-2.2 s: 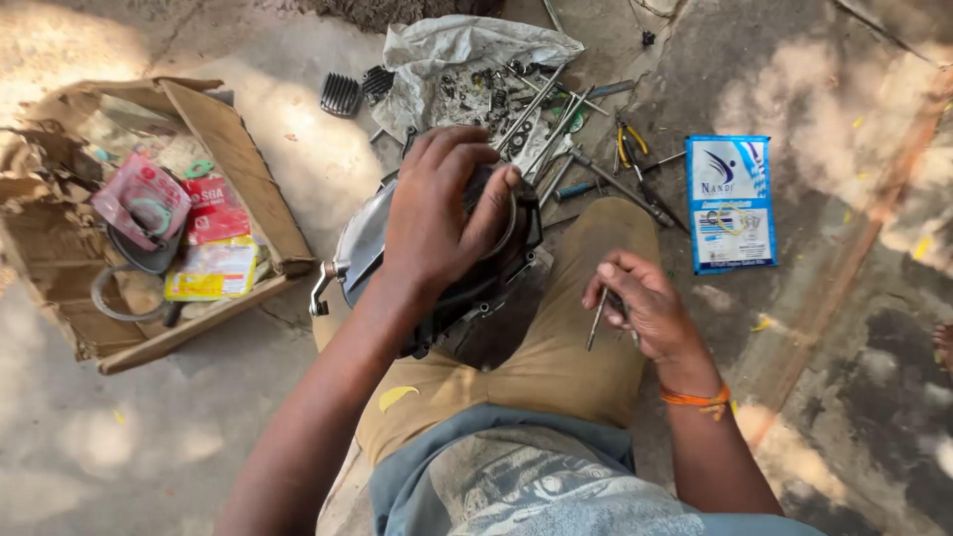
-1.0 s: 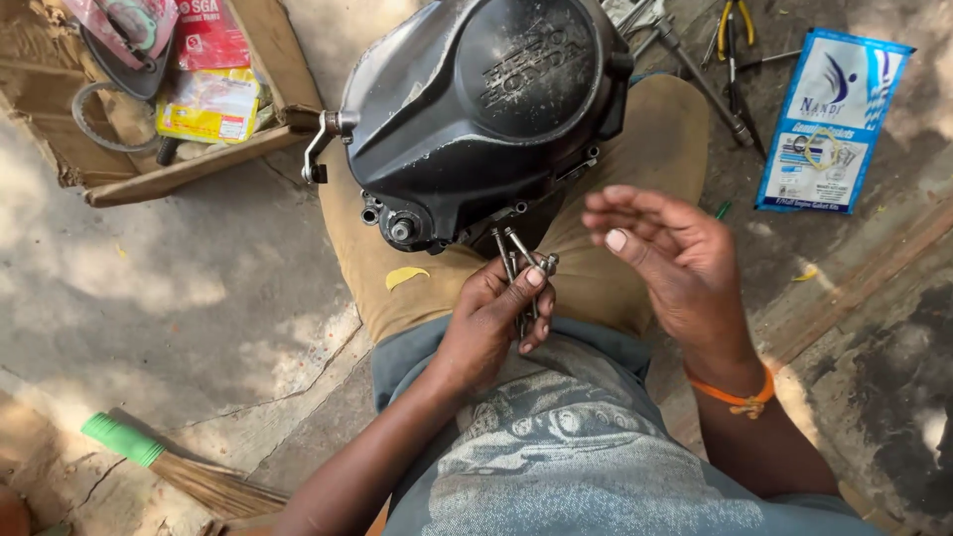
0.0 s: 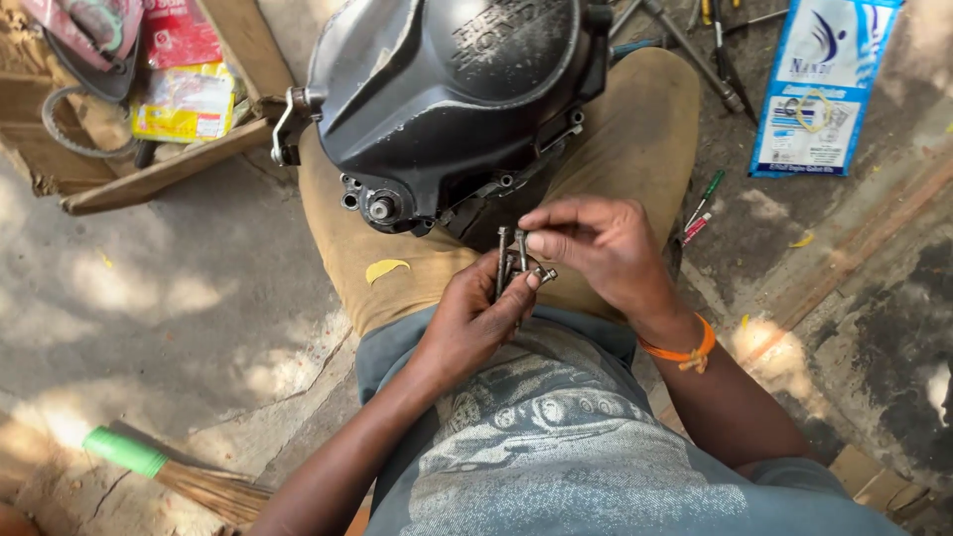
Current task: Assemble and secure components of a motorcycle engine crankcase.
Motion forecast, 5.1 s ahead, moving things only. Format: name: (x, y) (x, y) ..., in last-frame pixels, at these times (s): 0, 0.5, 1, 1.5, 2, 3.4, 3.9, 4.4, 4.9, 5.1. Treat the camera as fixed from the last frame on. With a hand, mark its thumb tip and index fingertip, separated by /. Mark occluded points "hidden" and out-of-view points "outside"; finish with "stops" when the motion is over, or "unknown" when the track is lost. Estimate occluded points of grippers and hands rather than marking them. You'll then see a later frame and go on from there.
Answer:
bunch of steel bolts: (515, 265) (519, 268) (495, 246) (503, 256) (502, 261) (519, 260) (507, 249) (501, 255) (515, 256) (506, 243)
short steel bolt: (523, 250) (544, 248) (583, 150) (578, 147) (575, 148) (531, 143) stops
short steel bolt: hidden hidden hidden hidden hidden (544, 240) (576, 207) (633, 58) (618, 63) hidden
left hand: (531, 276)/(535, 282) (535, 279)/(546, 280) (511, 252)/(517, 263) (516, 256)/(529, 259) (499, 247)/(536, 239) (515, 247)/(552, 232) (512, 237)/(543, 228) (520, 252)/(533, 241) (528, 258)/(544, 234) (521, 267)/(533, 214)
right hand: (537, 242)/(529, 223) (552, 241)/(547, 222) (590, 159)/(608, 140) (575, 151)/(591, 147) (577, 152)/(591, 149) (565, 245)/(561, 224) (593, 207)/(608, 180) (641, 62)/(663, 51) (618, 113)/(627, 51) (623, 148)/(627, 104)

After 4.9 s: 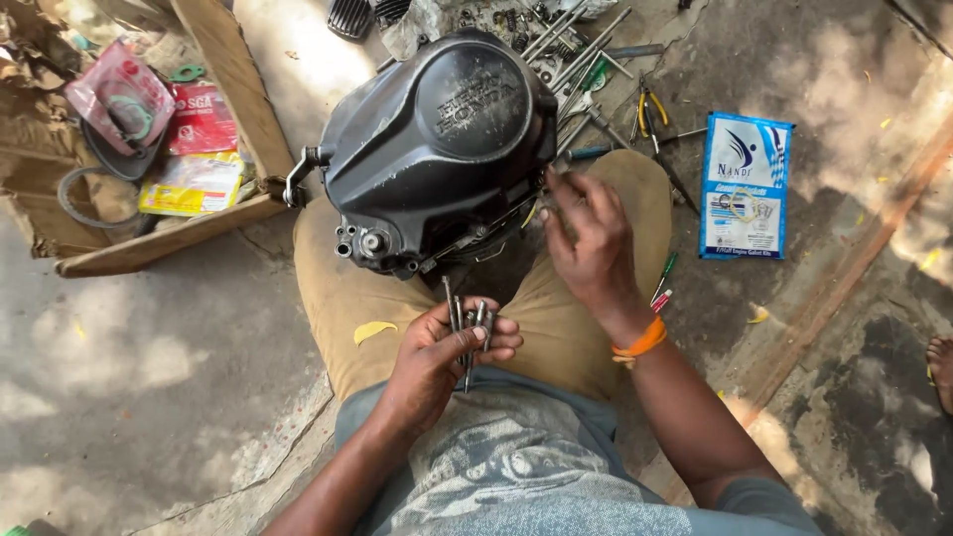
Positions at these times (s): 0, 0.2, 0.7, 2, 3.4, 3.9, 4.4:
bunch of steel bolts: (466, 325) (458, 312) (450, 348) (331, 327) (298, 279) (291, 277) (306, 315)
short steel bolt: hidden hidden (468, 336) (397, 258) hidden hidden hidden
left hand: (477, 325)/(492, 306) (471, 333)/(482, 288) (446, 343)/(472, 315) (343, 316)/(360, 303) (338, 260)/(347, 259) (336, 253)/(317, 283) (287, 309)/(313, 272)
right hand: (548, 212)/(550, 168) (550, 237)/(549, 204) (477, 334)/(474, 308) (406, 259)/(408, 260) (441, 305)/(430, 298) (447, 304)/(436, 296) (427, 314)/(416, 307)

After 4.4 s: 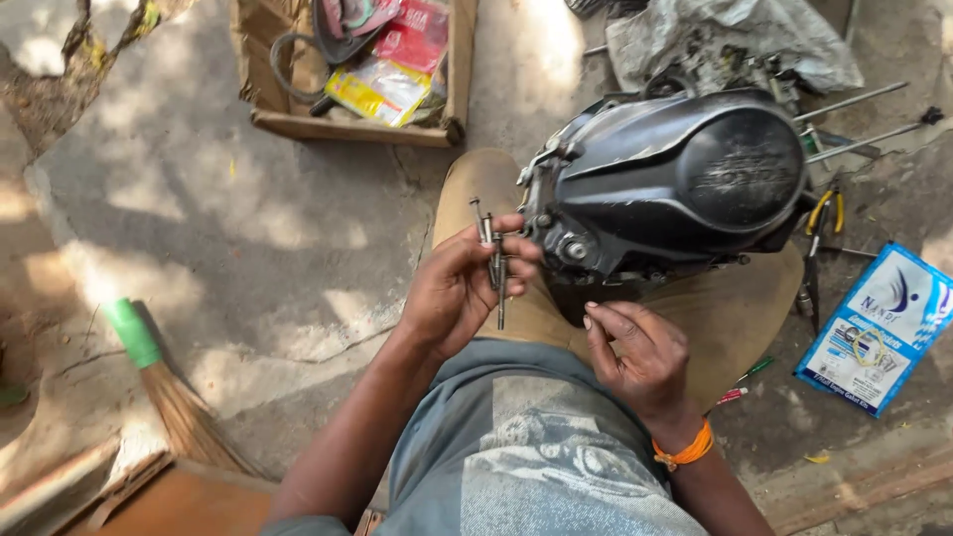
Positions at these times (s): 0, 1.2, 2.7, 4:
bunch of steel bolts: (491, 253) (499, 282) (589, 207) (680, 151)
long steel bolt: hidden (634, 242) (790, 219) (815, 120)
left hand: (482, 239)/(518, 220) (505, 278)/(532, 276) (609, 214)/(616, 222) (678, 146)/(681, 155)
right hand: (592, 315)/(591, 305) (653, 279)/(670, 264) (831, 229)/(829, 229) (840, 141)/(833, 131)

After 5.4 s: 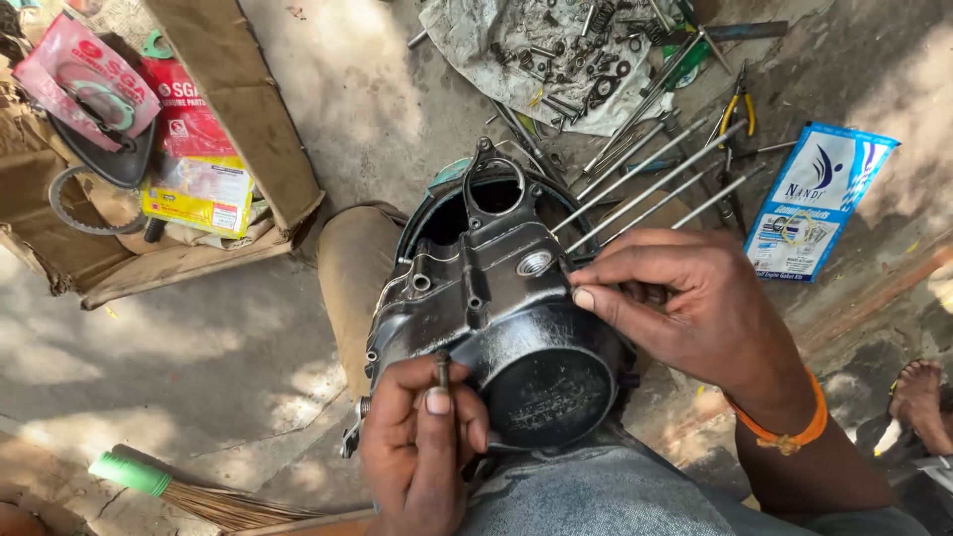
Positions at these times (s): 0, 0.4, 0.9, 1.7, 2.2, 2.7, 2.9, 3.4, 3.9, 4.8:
bunch of steel bolts: (444, 375) (450, 349) (460, 341) (451, 345) (453, 335) (461, 385) (466, 384) (416, 402) (267, 442) (183, 377)
long steel bolt: (570, 283) (567, 274) (568, 263) (581, 268) (564, 262) (653, 327) (644, 422) (512, 346) (464, 327) (440, 312)
left hand: (436, 392)/(454, 373) (440, 365)/(465, 346) (449, 356)/(474, 346) (442, 360)/(466, 346) (440, 352)/(466, 336) (452, 357)/(475, 357) (447, 359)/(481, 352) (377, 392)/(433, 384) (252, 455)/(312, 440) (176, 396)/(220, 361)
right hand: (582, 302)/(578, 282) (581, 285)/(573, 266) (585, 274)/(579, 256) (613, 260)/(605, 238) (575, 271)/(575, 255) (719, 301)/(722, 289) (719, 396)/(711, 370) (544, 351)/(547, 329) (492, 339)/(493, 320) (460, 323)/(465, 308)

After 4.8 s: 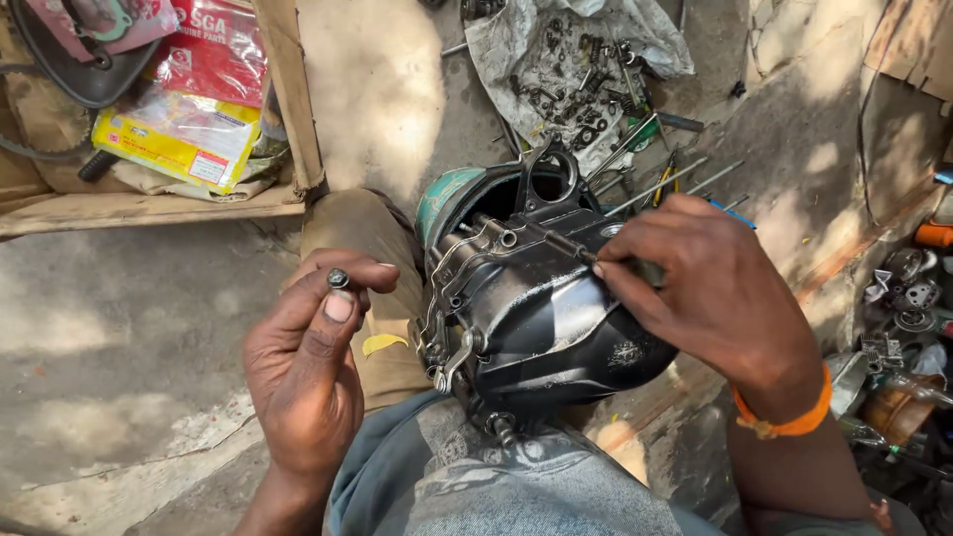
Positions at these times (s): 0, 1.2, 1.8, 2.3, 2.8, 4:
bunch of steel bolts: (340, 283) (484, 313) (479, 307) (468, 283) (424, 276) (456, 299)
long steel bolt: (584, 255) (597, 244) (606, 247) (600, 247) (599, 238) (661, 231)
left hand: (339, 301)/(375, 273) (486, 321)/(508, 296) (504, 322)/(510, 301) (508, 300)/(492, 277) (416, 282)/(420, 245) (469, 310)/(477, 286)
right hand: (608, 265)/(614, 252) (617, 239)/(627, 231) (630, 252)/(634, 233) (618, 249)/(620, 231) (624, 239)/(641, 224) (524, 312)/(511, 305)

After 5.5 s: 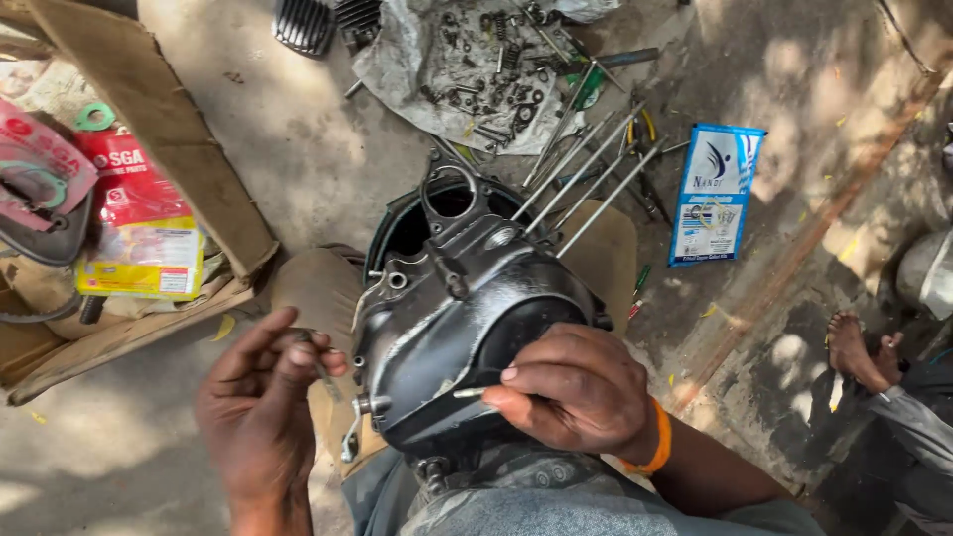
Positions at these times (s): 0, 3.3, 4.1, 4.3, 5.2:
bunch of steel bolts: (317, 365) hidden (531, 305) (537, 300) (543, 306)
short steel bolt: (474, 392) (674, 169) (577, 185) (563, 183) (555, 182)
left hand: (304, 348)/(289, 314) (492, 324)/(472, 317) (526, 284)/(513, 264) (535, 277)/(522, 263) (545, 286)/(529, 271)
right hand: (493, 397)/(516, 371) (677, 164)/(691, 148) (582, 197)/(598, 170) (576, 208)/(589, 177) (564, 192)/(557, 177)

